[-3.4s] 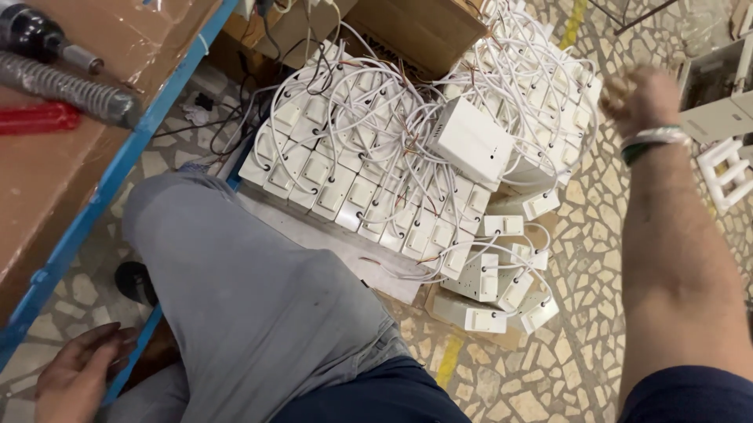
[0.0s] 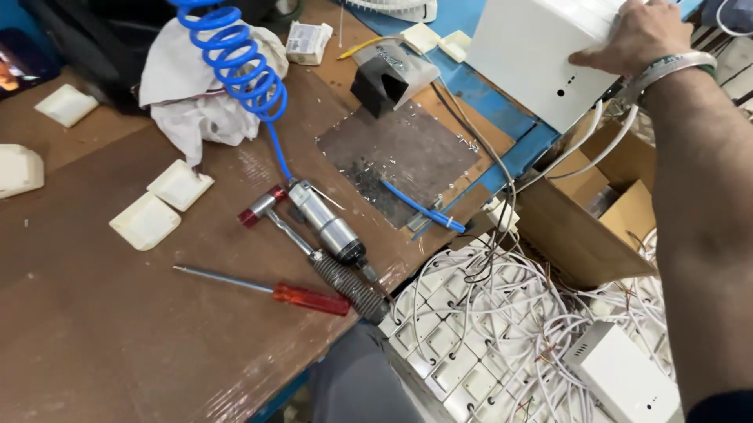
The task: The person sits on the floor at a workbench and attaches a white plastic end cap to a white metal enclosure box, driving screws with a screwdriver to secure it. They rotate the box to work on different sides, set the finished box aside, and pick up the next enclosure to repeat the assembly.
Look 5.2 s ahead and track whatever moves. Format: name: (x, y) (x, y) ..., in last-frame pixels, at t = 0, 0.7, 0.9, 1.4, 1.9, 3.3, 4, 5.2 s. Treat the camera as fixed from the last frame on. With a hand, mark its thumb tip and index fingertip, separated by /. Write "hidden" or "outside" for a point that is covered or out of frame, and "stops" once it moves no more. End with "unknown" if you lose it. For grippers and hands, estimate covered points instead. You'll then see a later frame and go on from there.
white metal enclosure box: (547, 53) (453, 189) (409, 253) outside outside outside outside outside
white plastic end cap: (145, 221) (145, 221) (145, 221) (145, 221) (145, 221) (145, 221) (145, 221) (264, 339)

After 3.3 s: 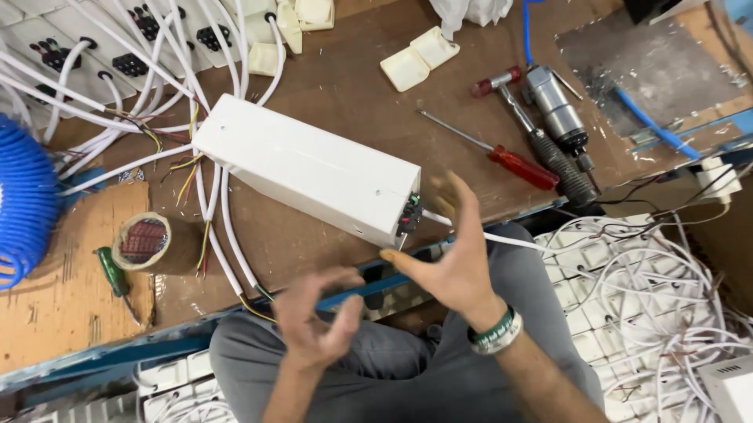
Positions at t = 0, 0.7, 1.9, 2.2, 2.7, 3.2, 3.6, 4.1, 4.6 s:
white metal enclosure box: (309, 168) (279, 164) (268, 162) (292, 185) stops
white plastic end cap: (405, 69) (405, 69) (470, 156) (474, 238) (421, 281) (420, 300) (424, 303) (427, 309) (395, 325)
red-handled screwdriver: (494, 152) (494, 152) (494, 152) (494, 152) (494, 152) (494, 152) (469, 157) (478, 160) (484, 168)
left hand: (357, 296)/(348, 273) (393, 181)/(381, 164) (380, 178)/(375, 162) (380, 289)/(374, 273) (414, 295)/(409, 277) (415, 302)/(419, 293) (421, 302)/(425, 297) (424, 309)/(427, 302) (381, 335)/(393, 325)
right hand: (383, 259)/(445, 173) (412, 264)/(425, 245) (493, 169)/(482, 167) (519, 241)/(498, 233) (456, 278)/(440, 268) (486, 192)/(489, 168) (482, 175)/(471, 160) (484, 175)/(482, 159) (401, 356)/(419, 287)

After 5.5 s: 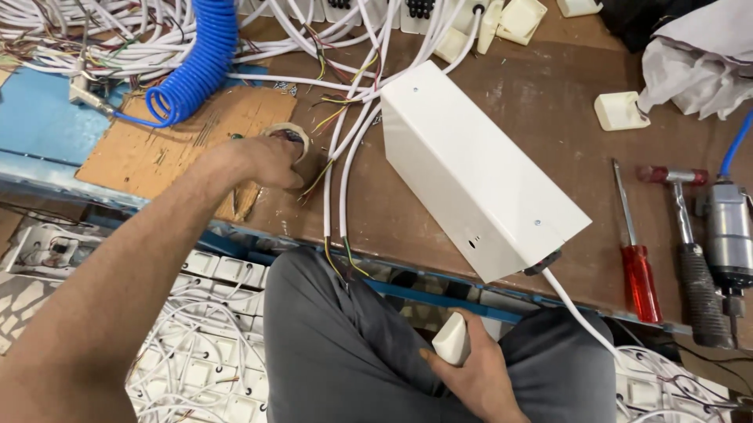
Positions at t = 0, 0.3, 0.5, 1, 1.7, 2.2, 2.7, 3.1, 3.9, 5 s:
bunch of small screws: hidden hidden hidden hidden hidden hidden (268, 141) (270, 144) hidden (644, 201)
left hand: (295, 182)/(287, 163) (294, 182)/(288, 167) (289, 171)/(296, 171) (281, 165)/(296, 160) (274, 158)/(286, 156) (265, 155)/(279, 150) (264, 150)/(276, 145) (266, 151)/(272, 143) (593, 167)/(606, 161) (642, 198)/(658, 203)
right hand: (420, 350)/(453, 307) (424, 350)/(452, 302) (423, 349)/(451, 301) (422, 350)/(449, 300) (422, 350)/(449, 302) (426, 346)/(456, 302) (429, 349)/(458, 300) (430, 352)/(457, 304) (440, 353)/(469, 306) (447, 364)/(468, 312)

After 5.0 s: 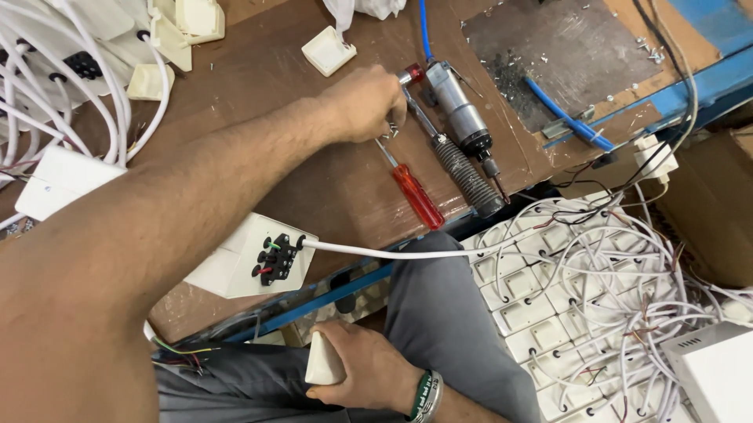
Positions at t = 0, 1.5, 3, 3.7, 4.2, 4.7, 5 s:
white plastic end cap: (324, 360) (313, 355) (347, 373) (333, 357) (333, 356) (324, 351) (309, 347)
red-handled screwdriver: (399, 170) (399, 170) (399, 170) (399, 170) (391, 164) (411, 223) (446, 330)
bunch of small screws: (392, 128) (358, 134) stops
left hand: (386, 129)/(400, 124) (229, 373)/(234, 356) (337, 335)/(355, 342) (333, 327)/(341, 312) (333, 326)/(340, 322) (321, 320)/(328, 316) (298, 313)/(310, 307)
right hand: (314, 397)/(316, 328) (283, 394)/(302, 318) (360, 260)/(361, 256) (344, 325)/(348, 329) (376, 211)/(388, 181) (417, 269)/(410, 238) (443, 364)/(440, 331)

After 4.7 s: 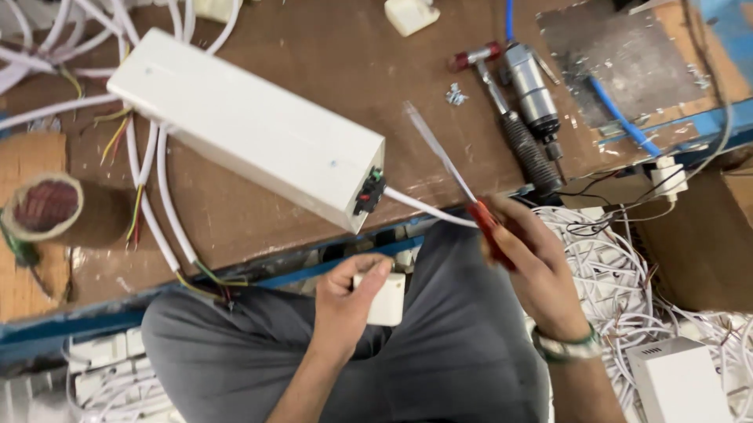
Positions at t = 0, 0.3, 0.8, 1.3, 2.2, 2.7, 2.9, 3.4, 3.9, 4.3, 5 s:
white plastic end cap: (384, 298) (369, 293) (365, 292) (359, 288) (354, 299) (375, 284) (407, 271) (407, 241) (412, 227) (416, 227) (378, 208)
red-handled screwdriver: (471, 197) (476, 304) (470, 304) (475, 298) (472, 316) (494, 295) (492, 243) (479, 215) (492, 210) (493, 209) (459, 186)
left hand: (386, 269)/(389, 268) (363, 259)/(372, 257) (357, 259)/(367, 258) (359, 257)/(365, 256) (363, 271)/(366, 271) (368, 273)/(373, 254) (402, 279)/(400, 250) (407, 269)/(382, 219) (339, 247)/(313, 170) (341, 248)/(316, 151) (358, 247)/(382, 165)
right hand: (493, 233)/(485, 206) (494, 326)/(490, 298) (486, 327)/(482, 297) (489, 321)/(487, 284) (492, 321)/(486, 330) (493, 336)/(496, 327) (451, 310)/(479, 279) (405, 276)/(437, 228) (405, 267)/(442, 231) (411, 263)/(453, 239) (371, 248)/(404, 194)

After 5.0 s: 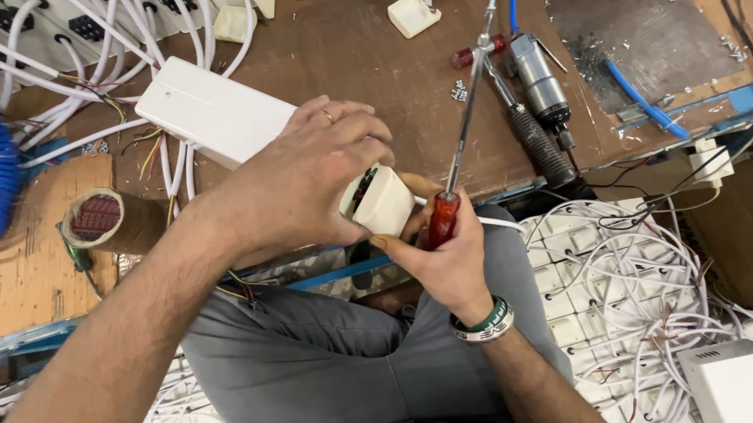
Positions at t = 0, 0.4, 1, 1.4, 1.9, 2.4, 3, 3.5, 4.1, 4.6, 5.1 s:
white metal enclosure box: (256, 132) (254, 131) (258, 132) (267, 135) (260, 134) (256, 134) (256, 133) (251, 131) (271, 143) (278, 143) (282, 146)
white plastic end cap: (384, 202) (384, 197) (387, 201) (383, 194) (383, 196) (381, 198) (378, 191) (372, 191) (370, 183) stops
red-handled screwdriver: (453, 176) (480, 197) (497, 235) (511, 254) (526, 241) (527, 223) (512, 219) (510, 219) (508, 213) (512, 209) (515, 217)
left hand: (362, 240)/(383, 159) (356, 227)/(384, 159) (360, 224)/(388, 164) (363, 220)/(388, 161) (364, 220)/(387, 165) (359, 223)/(385, 170) (361, 220)/(383, 161) (356, 219)/(384, 152) (228, 54)/(198, 52) (222, 63)/(197, 49) (225, 63)/(190, 54)
right hand: (378, 241)/(409, 187) (416, 253)/(443, 207) (498, 271)/(512, 249) (520, 283)/(526, 252) (538, 271)/(546, 236) (543, 250)/(548, 211) (526, 243)/(527, 214) (523, 246)/(535, 214) (525, 246)/(543, 216) (526, 237)/(536, 214) (531, 245)/(534, 225)

